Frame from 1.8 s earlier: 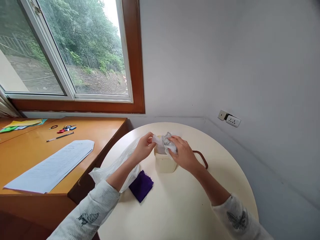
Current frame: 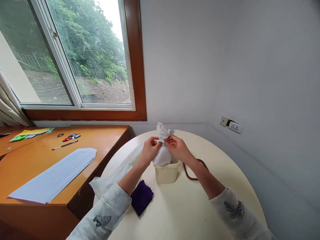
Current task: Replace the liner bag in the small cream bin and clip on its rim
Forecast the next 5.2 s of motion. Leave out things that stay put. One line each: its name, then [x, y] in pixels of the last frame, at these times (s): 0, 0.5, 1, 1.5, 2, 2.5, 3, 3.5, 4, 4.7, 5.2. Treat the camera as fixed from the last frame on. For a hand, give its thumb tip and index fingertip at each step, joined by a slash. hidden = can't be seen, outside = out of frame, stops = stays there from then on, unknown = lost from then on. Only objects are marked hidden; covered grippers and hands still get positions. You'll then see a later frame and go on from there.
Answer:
white liner bag holding paper scraps: [163, 147] [164, 151] [164, 154] [164, 150] [165, 153] [164, 153] [167, 154] [166, 156] [165, 156] [163, 147] [166, 147]
left hand: [162, 142]/[161, 142] [164, 142]/[162, 143] [164, 139]/[161, 141] [164, 139]/[160, 140] [163, 138]/[160, 139] [165, 138]/[162, 141] [162, 142]/[159, 142] [160, 139]/[159, 140] [159, 140]/[156, 143] [163, 141]/[160, 130] [166, 147]/[161, 149]
right hand: [167, 143]/[166, 141] [165, 142]/[165, 145] [166, 139]/[169, 139] [166, 143]/[166, 141] [171, 144]/[171, 144] [168, 148]/[167, 147] [172, 140]/[171, 141] [171, 140]/[169, 138] [172, 143]/[170, 144] [168, 113]/[168, 112] [176, 111]/[178, 112]

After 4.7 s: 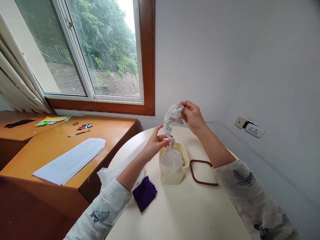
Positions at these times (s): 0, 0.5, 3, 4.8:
white liner bag holding paper scraps: [171, 147] [175, 148] [178, 149] [172, 137]
left hand: [172, 141]/[169, 128] [174, 147]/[168, 148] [170, 116]/[172, 127] [135, 127]/[139, 124]
right hand: [179, 110]/[179, 109] [189, 108]/[192, 109] unknown

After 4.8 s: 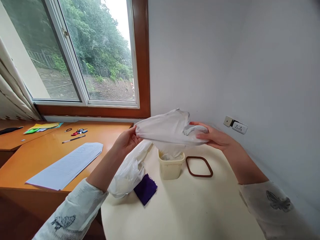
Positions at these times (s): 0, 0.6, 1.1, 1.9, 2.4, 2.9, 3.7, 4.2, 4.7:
white liner bag holding paper scraps: [169, 132] [174, 153] [173, 174] [174, 163] [171, 160] [171, 165] stops
small cream bin: [171, 167] [171, 167] [171, 167] [171, 167] [171, 167] [171, 167] [171, 167] [171, 158] [170, 156]
left hand: [136, 126]/[140, 124] [140, 149]/[136, 152] [142, 166]/[143, 169] [154, 155]/[158, 153] [160, 139]/[160, 142] [157, 146]/[157, 143] [158, 167]/[162, 169] [165, 172]/[155, 153] [169, 177]/[158, 152]
right hand: [196, 136]/[190, 124] [215, 145]/[216, 151] [210, 168]/[207, 172] [192, 153]/[188, 153] [182, 142]/[181, 147] [185, 155]/[184, 151] [190, 173]/[195, 179] [180, 174]/[185, 181] [186, 172]/[189, 178]

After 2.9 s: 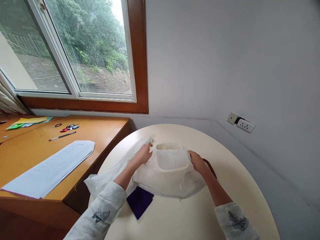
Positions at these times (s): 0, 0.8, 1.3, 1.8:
white liner bag holding paper scraps: [170, 171] [173, 179] [170, 178] [171, 176]
small cream bin: [171, 169] [171, 169] [169, 176] [168, 171]
left hand: [154, 149]/[154, 145] [154, 180]/[159, 183] [162, 183]/[151, 160] [168, 188]/[154, 157]
right hand: [186, 159]/[185, 154] [194, 189]/[200, 196] [181, 185]/[186, 194] [188, 183]/[191, 190]

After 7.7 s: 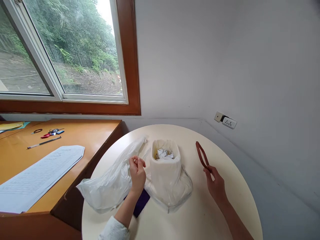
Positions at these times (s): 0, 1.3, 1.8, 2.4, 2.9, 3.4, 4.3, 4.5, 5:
brown square bin rim: [203, 157] [171, 135] [167, 139] [167, 130] [162, 136] [164, 149] stops
left hand: [141, 157]/[140, 160] [146, 142]/[142, 144] [144, 136]/[142, 139] [158, 139]/[160, 146] [150, 136]/[151, 139] [151, 137]/[149, 133] [158, 146]/[157, 137] [158, 146]/[159, 139] [155, 151]/[155, 139]
right hand: [206, 170]/[204, 167] [177, 147]/[175, 147] [174, 152]/[173, 151] [170, 147]/[165, 144] [178, 143]/[175, 134] [178, 146]/[174, 139] [181, 150]/[177, 152] [180, 150]/[177, 151] [180, 151]/[176, 148]

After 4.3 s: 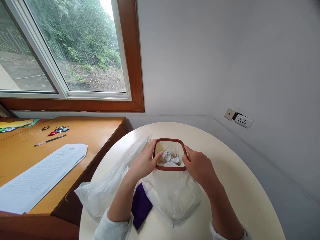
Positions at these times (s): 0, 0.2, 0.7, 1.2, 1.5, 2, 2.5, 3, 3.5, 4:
left hand: [162, 150]/[160, 138] [162, 151]/[163, 141] [158, 155]/[158, 141] [157, 156]/[159, 142] [156, 158]/[158, 142] [157, 158]/[157, 142] [157, 159]/[158, 142] [160, 155]/[158, 143] [153, 174]/[154, 165] [161, 180]/[159, 170]
right hand: [188, 156]/[184, 157] [188, 156]/[183, 156] [188, 157]/[183, 152] [187, 157]/[184, 149] [187, 159]/[185, 149] [187, 158]/[185, 148] [186, 158]/[185, 149] [187, 158]/[184, 149] [192, 175]/[188, 165] [188, 181]/[182, 173]

